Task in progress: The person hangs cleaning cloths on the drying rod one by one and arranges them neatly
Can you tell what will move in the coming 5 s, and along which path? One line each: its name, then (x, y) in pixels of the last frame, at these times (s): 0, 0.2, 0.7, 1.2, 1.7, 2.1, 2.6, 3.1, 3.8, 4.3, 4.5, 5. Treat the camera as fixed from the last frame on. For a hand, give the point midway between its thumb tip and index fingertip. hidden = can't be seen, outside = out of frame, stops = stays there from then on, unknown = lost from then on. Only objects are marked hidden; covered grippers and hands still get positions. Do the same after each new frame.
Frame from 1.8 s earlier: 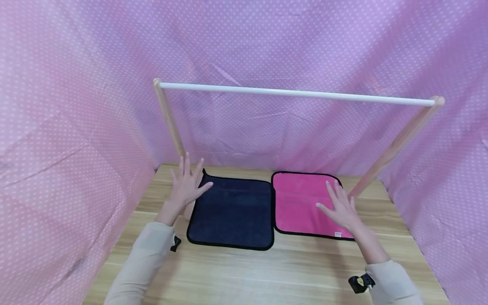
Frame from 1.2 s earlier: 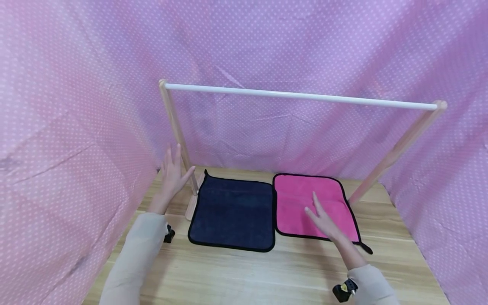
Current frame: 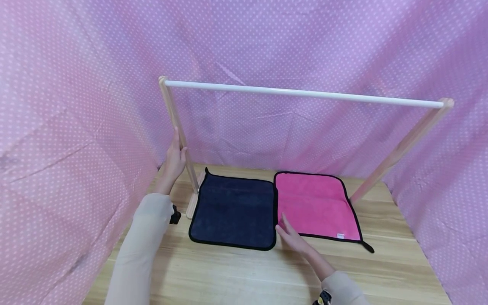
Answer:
dark gray-blue cleaning cloth: (235, 211) (235, 211) (235, 210) (235, 210) (234, 210) (234, 209) (230, 208) (233, 206) (250, 188) (253, 174) (250, 171) (248, 158)
right hand: (279, 221) (275, 222) (273, 219) (270, 217) (263, 218) (264, 209) (255, 197) (252, 185) (255, 166) (257, 152) (257, 148) (258, 140)

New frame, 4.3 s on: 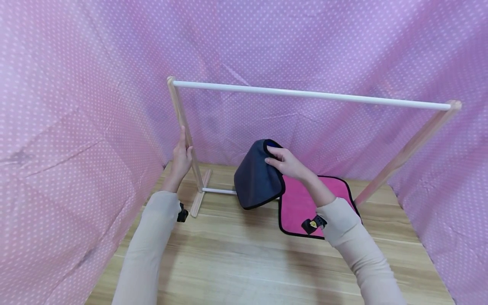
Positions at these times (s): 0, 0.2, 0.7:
dark gray-blue cleaning cloth: (258, 175) (256, 171) (253, 158)
right hand: (263, 153) (262, 148) (264, 140)

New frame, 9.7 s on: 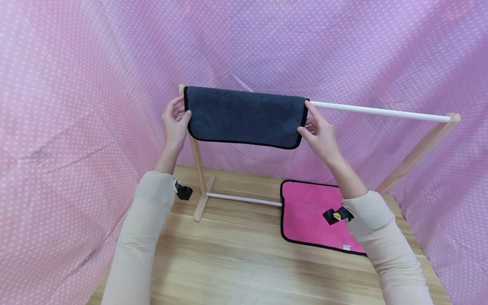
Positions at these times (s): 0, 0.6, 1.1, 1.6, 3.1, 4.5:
left hand: (183, 103) (182, 119) (182, 139) (191, 152) stops
right hand: (303, 114) (302, 129) (308, 148) (314, 172) (328, 208) (355, 217)

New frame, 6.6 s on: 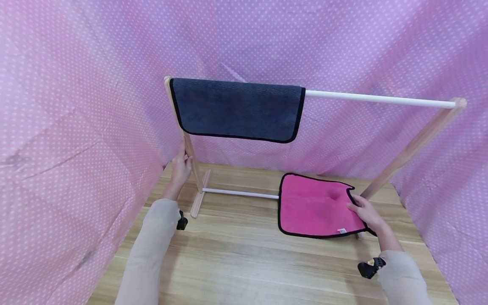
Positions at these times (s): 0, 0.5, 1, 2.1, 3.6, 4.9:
pink cleaning cloth: (319, 206) (321, 206) (322, 191) (343, 170) (374, 124) (373, 114)
right hand: (348, 201) (347, 187) (344, 172) (363, 151) (403, 93) (399, 72)

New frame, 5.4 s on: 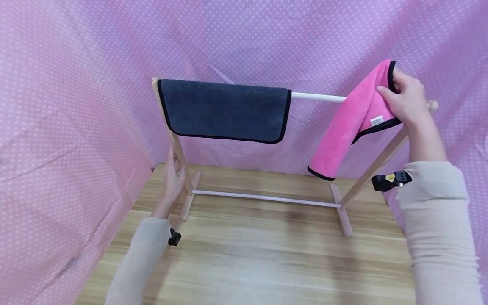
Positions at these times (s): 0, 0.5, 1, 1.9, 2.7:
left hand: (173, 155) (211, 172) (253, 175) (307, 185) (311, 166)

